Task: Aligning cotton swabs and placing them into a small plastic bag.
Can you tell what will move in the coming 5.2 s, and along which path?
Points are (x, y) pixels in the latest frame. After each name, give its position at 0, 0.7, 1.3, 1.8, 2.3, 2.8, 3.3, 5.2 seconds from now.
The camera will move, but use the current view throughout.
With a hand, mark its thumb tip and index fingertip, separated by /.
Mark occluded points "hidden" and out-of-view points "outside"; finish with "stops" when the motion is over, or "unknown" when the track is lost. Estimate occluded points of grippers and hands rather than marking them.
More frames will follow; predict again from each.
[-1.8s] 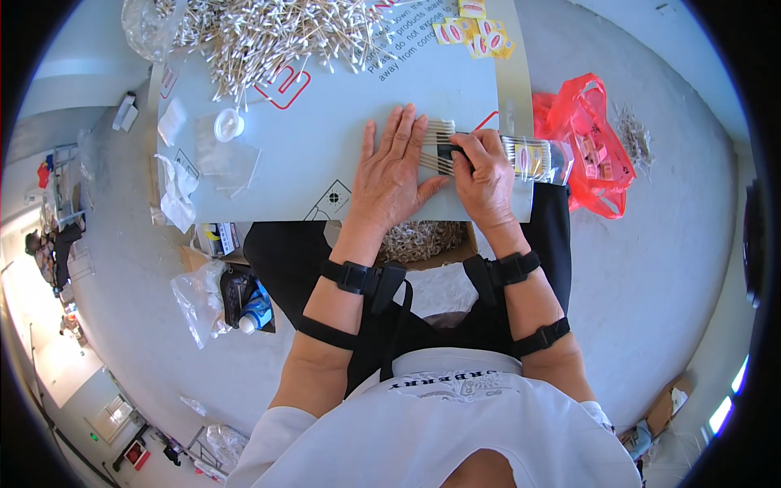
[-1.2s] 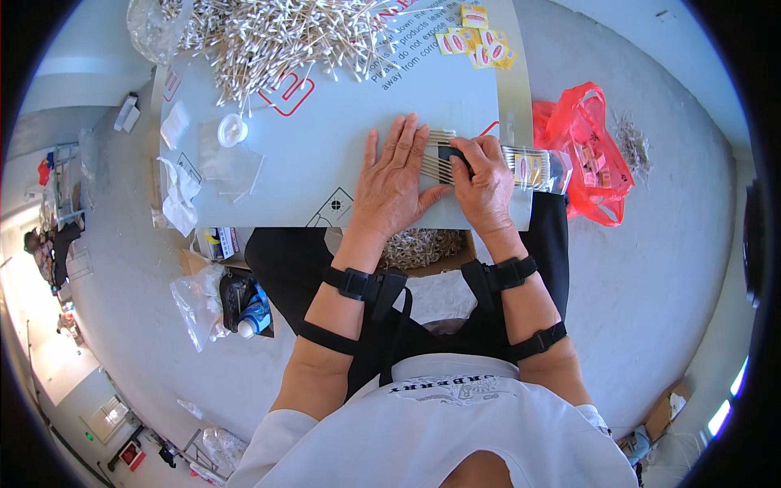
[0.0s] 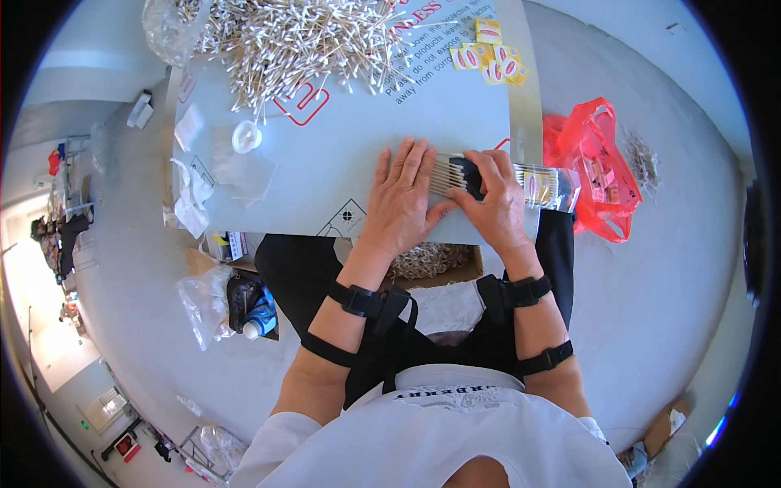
left hand: (448, 201)/(431, 147) (382, 93)/(372, 99) (371, 91)/(373, 86) (427, 163)/(435, 142) (418, 153)/(407, 122) (464, 199)/(439, 142) (398, 142)/(385, 113) (461, 204)/(442, 148)
right hand: (458, 187)/(468, 157) (465, 171)/(471, 160) (467, 172)/(469, 162) (482, 164)/(482, 148) (473, 148)/(467, 126) (494, 158)/(481, 136) (479, 147)/(472, 123) (462, 193)/(463, 156)

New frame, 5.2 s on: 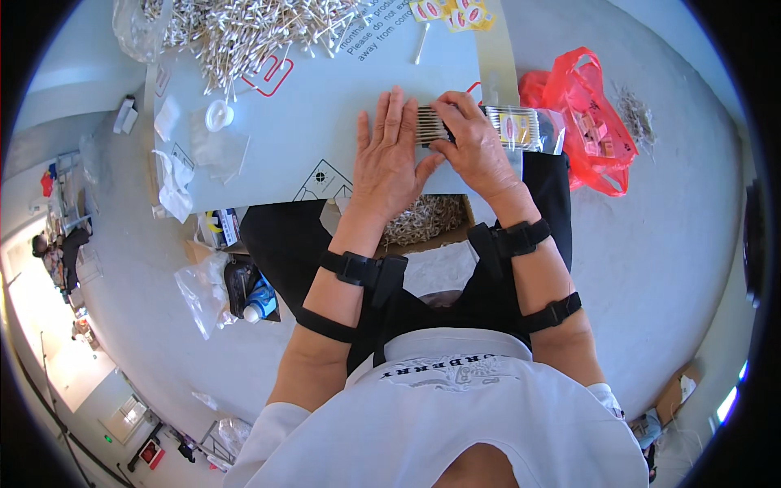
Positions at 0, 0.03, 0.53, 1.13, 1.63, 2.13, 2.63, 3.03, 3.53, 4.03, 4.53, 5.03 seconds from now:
small clear plastic bag with yellow label: (525, 128) (525, 128) (525, 128) (525, 128) (525, 128) (535, 129) (512, 126) (507, 126) (504, 128) (508, 129) (521, 125) (521, 127)
bunch of wooden cotton swabs: (427, 126) (428, 126) (428, 124) (428, 123) (429, 123) (428, 123) (457, 124) (479, 125) (493, 128) (507, 128) hidden hidden
single cotton swab: (422, 44) (422, 44) (422, 44) (422, 44) (422, 44) (422, 44) (422, 44) (422, 44) (422, 44) (422, 44) (410, 41) (394, 117)
right hand: (439, 144)/(435, 105) (440, 143)/(436, 106) (441, 131)/(445, 131) (441, 139)/(447, 138) (443, 143)/(447, 105) (478, 125)/(483, 91) (500, 143)/(512, 102) (500, 143)/(508, 103) (535, 106)/(515, 100) (536, 107)/(513, 108) (500, 109)/(508, 87) (403, 121)/(405, 114)

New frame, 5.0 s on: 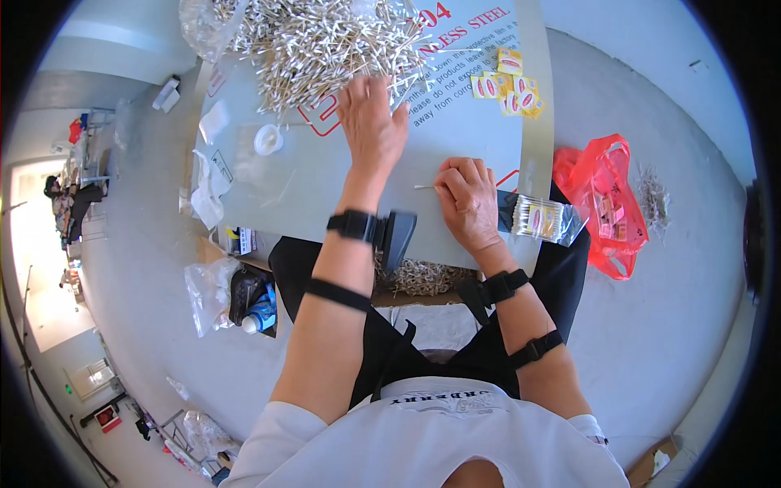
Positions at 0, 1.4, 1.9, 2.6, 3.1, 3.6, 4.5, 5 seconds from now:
bunch of wooden cotton swabs: hidden (427, 190) (424, 189) (423, 188) (423, 186) (422, 186) (418, 182) (414, 180)
left hand: (403, 109)/(394, 95) (377, 109)/(373, 109) (391, 142)/(385, 133) (392, 107)/(380, 99) (386, 126)/(382, 124) (387, 108)/(387, 103) (381, 116)/(365, 110) (354, 118)/(354, 116)
right hand: (441, 189)/(444, 183) (435, 200)/(442, 182) (436, 199)/(441, 182) (438, 202)/(447, 191) (439, 200)/(448, 191) (438, 201)/(448, 193) (407, 126)/(408, 118) (426, 173)/(430, 163)

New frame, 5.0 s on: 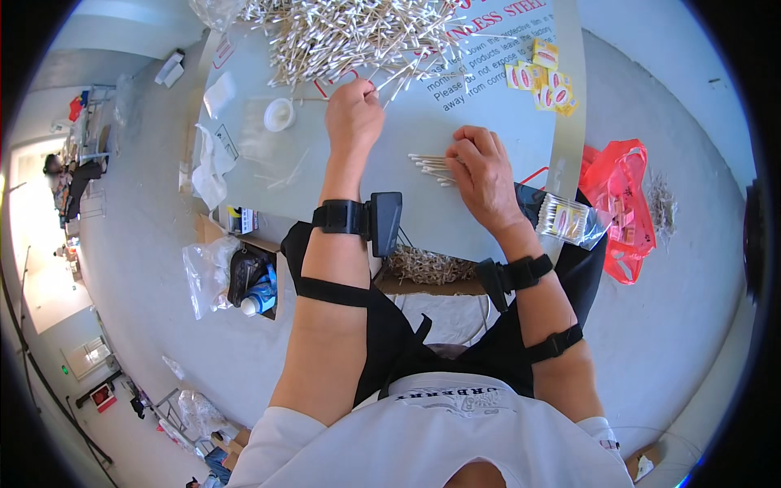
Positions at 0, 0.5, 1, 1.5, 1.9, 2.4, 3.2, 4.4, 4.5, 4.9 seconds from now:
bunch of wooden cotton swabs: (436, 168) (439, 169) (435, 167) (439, 168) (437, 167) (456, 173) (469, 182) (487, 194) stops
left hand: (374, 97)/(373, 96) (379, 103)/(380, 96) (374, 98)/(371, 93) (405, 86)/(398, 88) (398, 111)/(394, 111) (433, 128)/(426, 115) (473, 211)/(467, 160) (469, 180)/(449, 138) (475, 184)/(453, 139) (494, 224)/(475, 169)
right hand: (450, 162)/(455, 151) (444, 182)/(455, 157) (446, 180)/(453, 157) (447, 180)/(453, 158) (450, 180)/(455, 158) (480, 158)/(484, 148) (473, 157)/(471, 154) (523, 166)/(512, 145) (525, 167)/(517, 147) (494, 166)/(489, 155)

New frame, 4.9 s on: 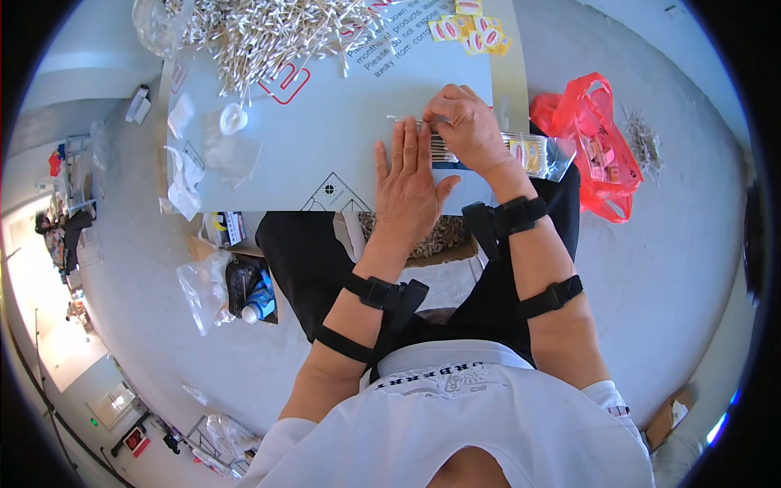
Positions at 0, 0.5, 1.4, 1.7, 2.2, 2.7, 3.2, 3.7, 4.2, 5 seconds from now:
left hand: (454, 177)/(421, 127) (463, 165)/(436, 109) (363, 115)/(370, 90) (403, 132)/(385, 98) (444, 182)/(421, 125) (440, 178)/(421, 124) (442, 180)/(423, 124) (449, 173)/(427, 119) (431, 150)/(433, 119) (407, 131)/(395, 102)
right hand: (441, 121)/(434, 112) (471, 123)/(461, 107) (476, 114)/(467, 93) (487, 117)/(478, 96) (450, 159)/(451, 152) (451, 157)/(454, 156) (453, 156)/(454, 151) (466, 150)/(467, 139) (470, 137)/(473, 111) (480, 129)/(484, 104)

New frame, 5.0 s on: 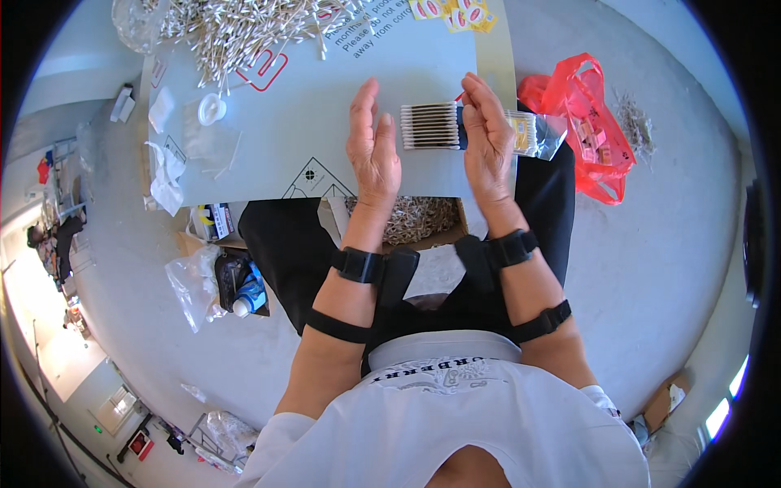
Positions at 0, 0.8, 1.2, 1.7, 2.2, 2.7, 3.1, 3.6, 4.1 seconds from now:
small clear plastic bag with yellow label: (531, 134) (516, 133) (514, 132) (511, 130) (512, 132) (527, 132) (532, 132) (537, 132) (557, 136)
bunch of wooden cotton swabs: (430, 126) hidden hidden (478, 128) (486, 131) (511, 131) (512, 131) (518, 130) (536, 133)
right hand: (466, 107)/(470, 81) (490, 134)/(504, 91) (501, 146)/(511, 105) (511, 140)/(520, 102) (533, 122)/(523, 121) (513, 121)/(512, 117) (509, 126)/(513, 119) stops

